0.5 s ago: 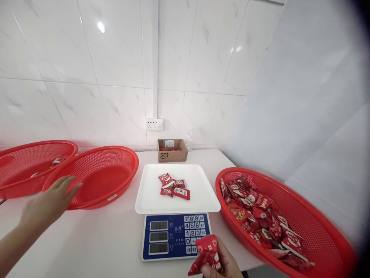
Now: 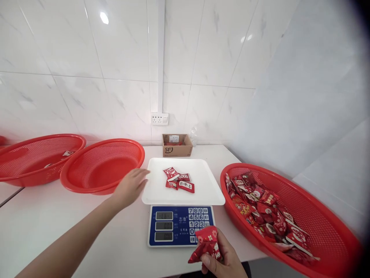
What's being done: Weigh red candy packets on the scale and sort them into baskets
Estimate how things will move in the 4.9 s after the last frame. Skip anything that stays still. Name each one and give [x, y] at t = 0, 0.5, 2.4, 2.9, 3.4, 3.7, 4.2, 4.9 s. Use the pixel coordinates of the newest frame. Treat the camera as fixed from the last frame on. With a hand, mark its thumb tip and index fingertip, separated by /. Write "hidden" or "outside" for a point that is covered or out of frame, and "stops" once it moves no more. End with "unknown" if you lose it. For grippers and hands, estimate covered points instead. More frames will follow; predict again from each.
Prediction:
small red and white candy packets: [178, 181] [184, 180] [121, 165] stops
pair of red candy packets: [206, 245] [214, 252] hidden [182, 197] [178, 182] [177, 181] [178, 177] [178, 171]
left hand: [144, 179]/[149, 172] [174, 180]/[180, 171] [133, 158]/[130, 155] [178, 194]/[180, 187] [169, 183]/[171, 172] [172, 187]/[175, 181] [171, 173]/[170, 166] [178, 194]/[181, 183]
right hand: [202, 252]/[198, 236] [211, 260]/[205, 242] unknown

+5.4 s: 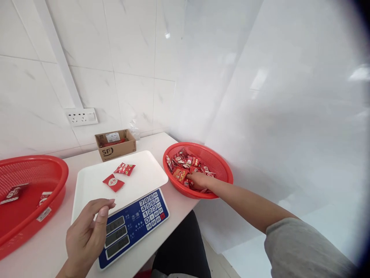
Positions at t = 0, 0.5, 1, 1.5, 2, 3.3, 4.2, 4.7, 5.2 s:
dark red candy packet: hidden hidden [116, 183] [102, 183] [122, 188] [119, 188] [116, 188] [121, 188] [120, 187]
small bright red candy packet: hidden [195, 162] [129, 202] [134, 180] [138, 181] [132, 186] [128, 183] [131, 180] [129, 179]
left hand: [105, 209]/[111, 206] [110, 194]/[116, 193] [115, 186]/[126, 179] [103, 184]/[104, 173] [119, 196]/[126, 190] [119, 196]/[124, 190] [118, 194]/[120, 188] [116, 194]/[123, 185] [111, 195]/[120, 187]
right hand: [189, 185]/[187, 180] [193, 168]/[191, 159] [122, 218]/[120, 203] [130, 185]/[127, 175] [141, 176]/[138, 164] [132, 189]/[126, 186] [131, 185]/[128, 189] [133, 182]/[131, 186] [132, 177]/[128, 177]

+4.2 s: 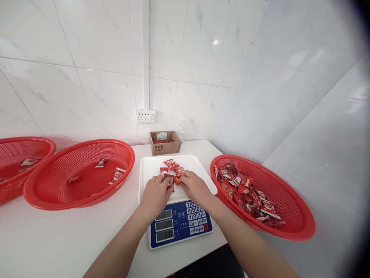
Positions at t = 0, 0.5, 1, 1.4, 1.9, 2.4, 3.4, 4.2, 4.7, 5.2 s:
pair of red candy packets: [171, 167] [170, 168] [169, 168] [167, 166] [168, 167] [177, 168] [179, 169] [184, 170] stops
left hand: [171, 187]/[172, 182] [170, 186]/[175, 180] [165, 185]/[172, 181] [173, 188]/[173, 180] [173, 189]/[172, 177] [178, 186]/[174, 169] [193, 183]/[191, 174] [187, 179]/[187, 167] [191, 181]/[187, 166] [191, 180]/[188, 170]
right hand: [181, 182]/[178, 185] [183, 180]/[179, 183] [183, 175]/[178, 174] [175, 169]/[170, 165] [186, 177]/[180, 169] [220, 221]/[210, 208] [229, 236]/[217, 225] [227, 238]/[215, 226] stops

